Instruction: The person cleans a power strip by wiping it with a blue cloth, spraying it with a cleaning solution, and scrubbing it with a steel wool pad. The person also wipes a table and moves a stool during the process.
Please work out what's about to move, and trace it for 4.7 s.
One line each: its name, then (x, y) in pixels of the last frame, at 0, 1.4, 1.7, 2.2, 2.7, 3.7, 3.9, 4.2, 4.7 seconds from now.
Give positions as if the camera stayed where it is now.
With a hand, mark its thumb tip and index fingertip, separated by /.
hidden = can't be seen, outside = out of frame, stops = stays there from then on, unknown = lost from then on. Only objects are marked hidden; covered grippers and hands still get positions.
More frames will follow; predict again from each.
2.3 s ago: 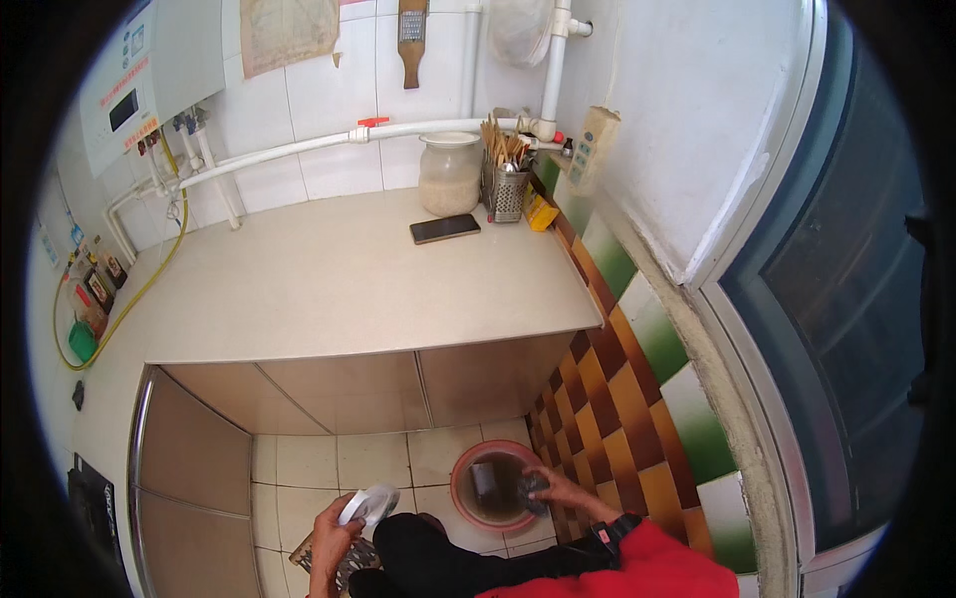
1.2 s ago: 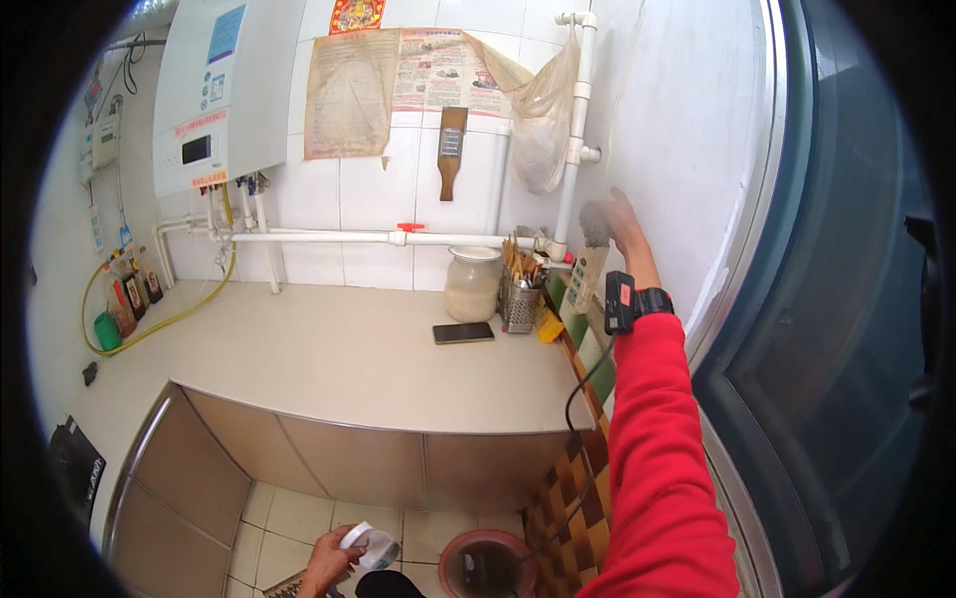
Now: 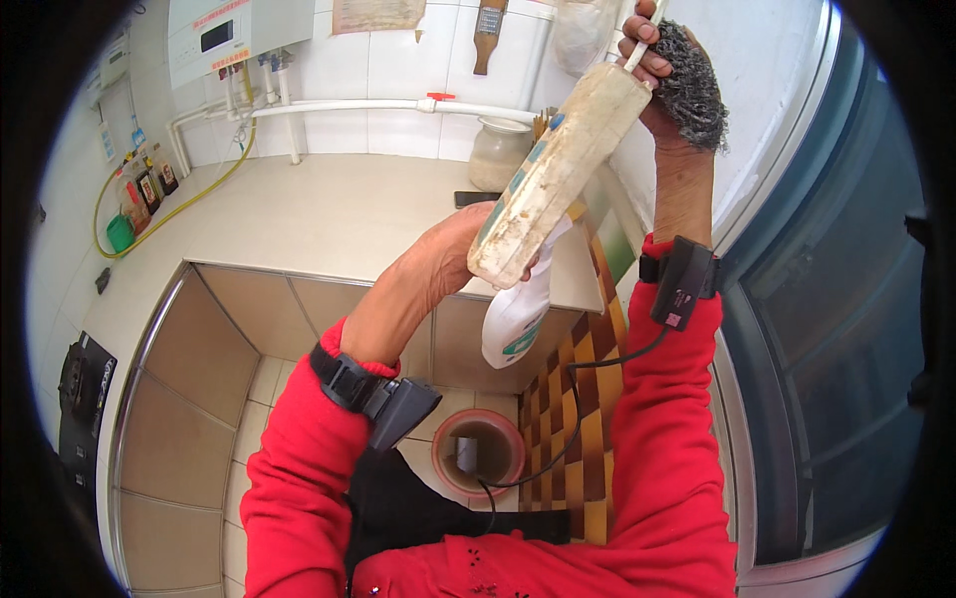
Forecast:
beige power strip with blue sockets: (560, 173) (567, 191) (551, 184) (542, 179) (518, 175) (510, 170) (508, 167) (513, 169) (518, 175)
white spray bottle with green label: (517, 311) (541, 318) (528, 314) (521, 316) (514, 300) (532, 301) (534, 296) stops
dark steel wool pad: (692, 87) (703, 177) (651, 203) (588, 236) (546, 258) (558, 267) stops
left hand: (531, 207)/(550, 214) (553, 188)/(574, 199) (531, 174)/(554, 189) (517, 169)/(541, 185) (485, 159)/(512, 189) (480, 157)/(518, 199) (479, 157)/(516, 194) (485, 159)/(520, 199) (491, 162)/(524, 203)
right hand: (677, 29)/(637, 5) (718, 156)/(725, 143) (668, 271)/(672, 260) (660, 301)/(669, 269) (542, 269)/(550, 251) (604, 303)/(633, 284) (616, 289)/(644, 270) (615, 306)/(644, 287) (613, 313)/(646, 292)

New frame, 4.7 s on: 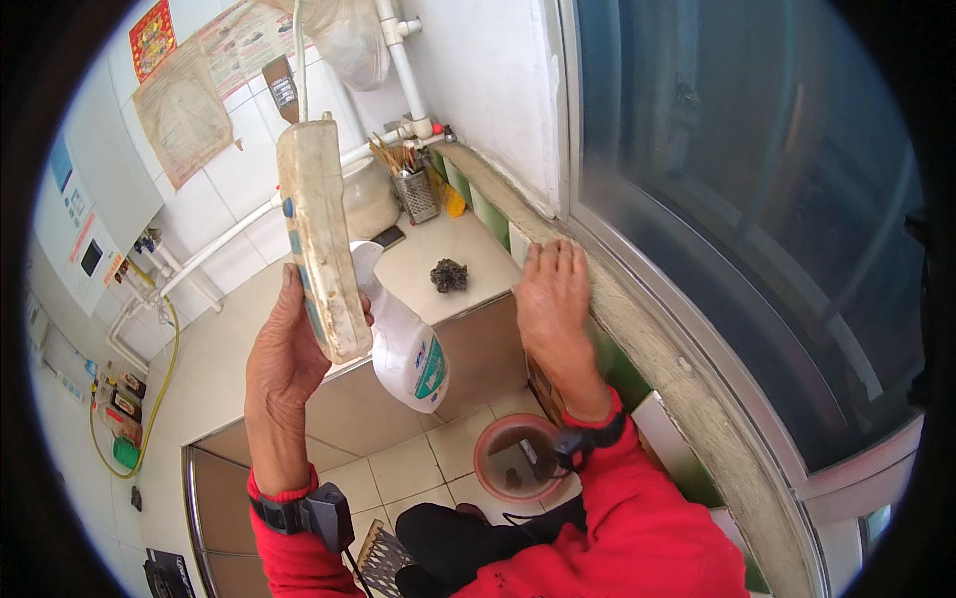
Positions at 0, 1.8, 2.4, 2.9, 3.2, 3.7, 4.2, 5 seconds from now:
beige power strip with blue sockets: (323, 242) (310, 239) (299, 245) (303, 252) (320, 248) (329, 237) (350, 232) (378, 226)
white spray bottle with green label: (402, 339) (429, 348) (437, 326) (445, 323) (421, 358) (420, 383) (420, 387) (417, 376)
left hand: (275, 263)/(338, 265) (286, 260)/(354, 266) (287, 275)/(345, 265) (268, 274)/(335, 258) (278, 279)/(333, 257) (288, 282)/(355, 258) (339, 303)/(356, 260) (384, 287)/(376, 255)
right hand: (521, 286)/(540, 245) (409, 348)/(427, 302) (417, 333)/(432, 281) (431, 324)/(441, 277) (414, 357)/(400, 321) (416, 383)/(395, 349) (419, 370)/(397, 327) (398, 344)/(471, 265)

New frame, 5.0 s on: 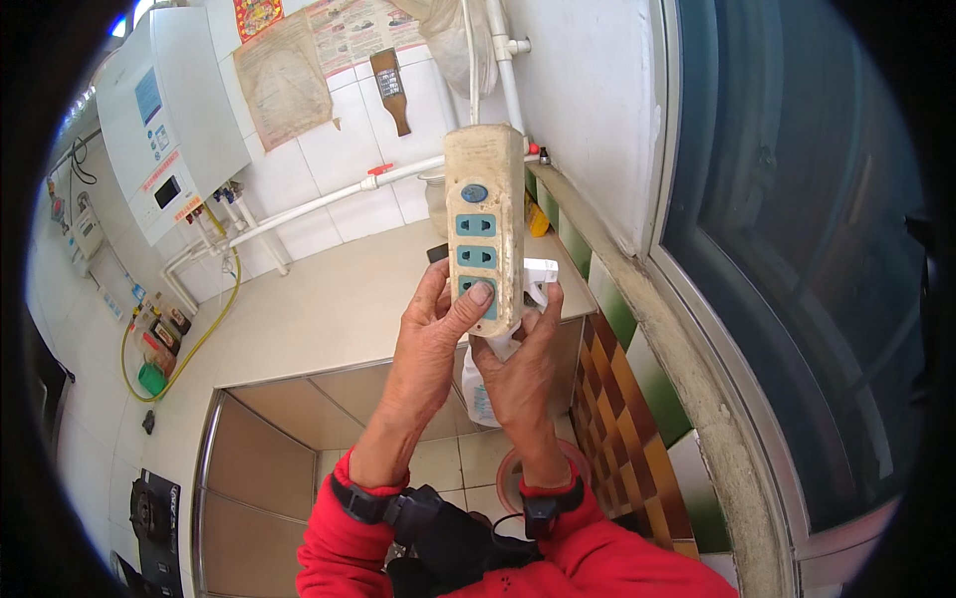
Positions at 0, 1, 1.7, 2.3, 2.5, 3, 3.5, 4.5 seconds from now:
beige power strip with blue sockets: (485, 230) (429, 221) (400, 197) (404, 195) (408, 195) (394, 193) (381, 191) (387, 196)
white spray bottle with green label: (484, 374) (520, 343) (513, 279) (516, 276) (509, 271) (500, 263) (496, 261) (483, 254)
left hand: (483, 285)/(475, 255) (427, 275)/(424, 239) (400, 254)/(383, 202) (406, 253)/(386, 199) (408, 253)/(386, 200) (394, 248)/(378, 196) (381, 252)/(364, 198) (390, 255)/(372, 199)
right hand: (473, 341)/(556, 283) (551, 286)/(492, 235) (504, 157)/(446, 174) (507, 156)/(449, 182) (501, 151)/(452, 182) (463, 133)/(427, 178) (460, 137)/(424, 182) (448, 124)/(410, 167)

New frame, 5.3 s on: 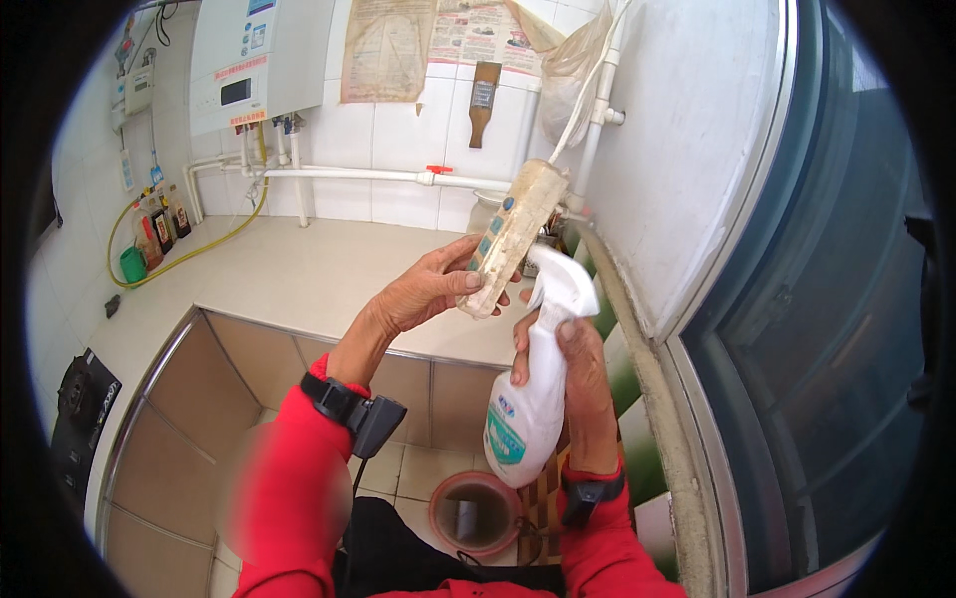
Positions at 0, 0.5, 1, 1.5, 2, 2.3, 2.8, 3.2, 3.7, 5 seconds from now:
white spray bottle with green label: (535, 381) (506, 408) (512, 404) (499, 410) (521, 383) (509, 408) (550, 339) (555, 340) (552, 331) (561, 326)
left hand: (483, 277)/(506, 244) (469, 247)/(496, 239) (469, 247)/(498, 243) (466, 243)/(494, 240) (469, 246)/(490, 237) (466, 245)/(482, 233) (485, 272)/(480, 225) (483, 271)/(482, 220) (498, 278)/(500, 224) (505, 279)/(505, 227)
right hand: (568, 320)/(525, 296) (526, 364)/(494, 327) (524, 360)/(494, 327) (509, 375)/(482, 339) (545, 340)/(517, 305) (526, 369)/(497, 334) (572, 267)/(541, 252) (573, 262)/(545, 254) (579, 257)/(547, 248) (568, 266)/(541, 260)

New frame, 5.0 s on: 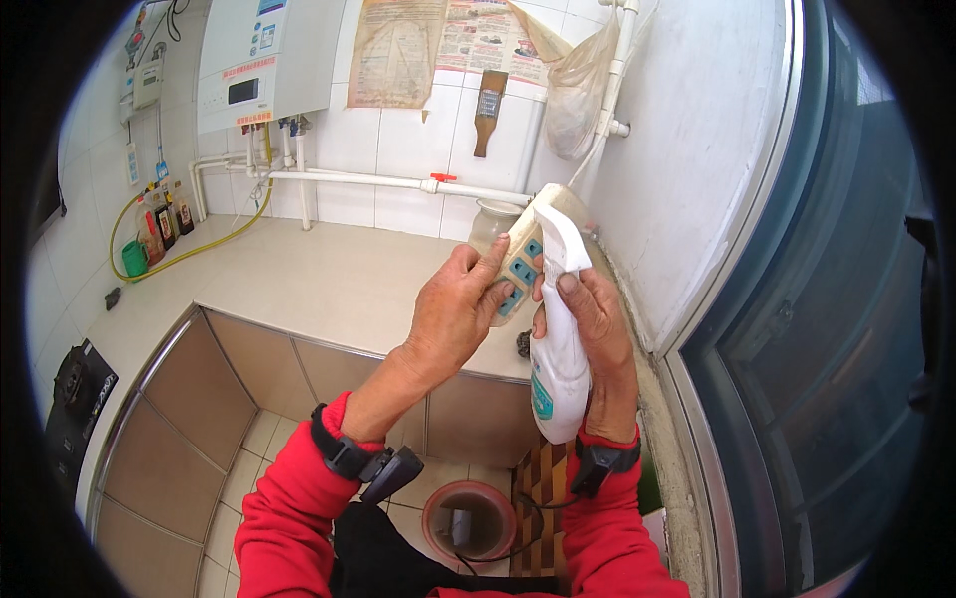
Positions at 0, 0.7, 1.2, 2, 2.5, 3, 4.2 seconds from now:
beige power strip with blue sockets: (529, 253) (519, 238) (517, 229) hidden hidden (474, 218) (482, 218)
white spray bottle with green label: (560, 338) (575, 342) (563, 340) (545, 372) (524, 353) (500, 340) (497, 345)
left hand: (505, 289)/(507, 237) (492, 256)/(497, 211) (508, 225)/(500, 205) (512, 257)/(501, 245) (450, 227)/(482, 237) (431, 221)/(466, 221) (459, 247)/(462, 221)
right hand: (569, 278)/(543, 271) (600, 265)/(570, 258) (594, 253)/(562, 255) (582, 270)/(539, 300) (562, 278)/(521, 281) (529, 291)/(509, 275) (482, 282)/(475, 283)

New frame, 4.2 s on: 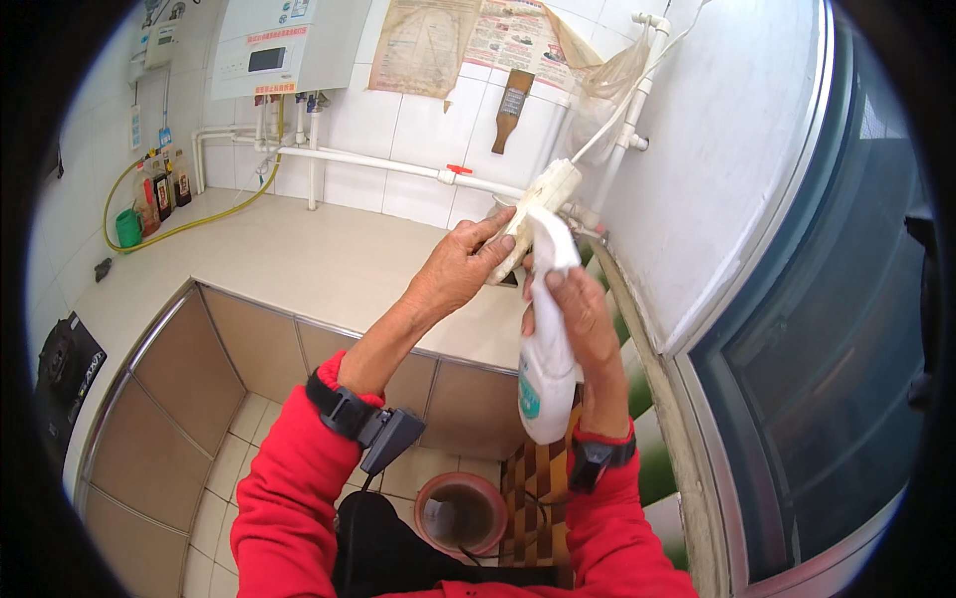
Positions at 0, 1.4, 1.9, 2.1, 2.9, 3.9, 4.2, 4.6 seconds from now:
beige power strip with blue sockets: (530, 217) (552, 234) (545, 229) (547, 228) (542, 224) (551, 216) (550, 218) (537, 216)
white spray bottle with green label: (548, 338) (563, 355) (549, 358) (548, 358) (538, 371) (558, 345) (573, 321) (576, 307)
left hand: (509, 242)/(508, 217) (524, 274)/(530, 236) (520, 272)/(523, 229) (522, 273)/(526, 227) (524, 276)/(516, 219) (524, 280)/(516, 208) (523, 279)/(520, 207) (517, 273)/(512, 203)
right hand: (543, 278)/(526, 278) (559, 308)/(544, 305) (554, 306)/(536, 299) (561, 296)/(539, 290) (553, 321)/(533, 307) (547, 268)/(542, 277) (558, 244)/(552, 254) (553, 223)/(548, 242)

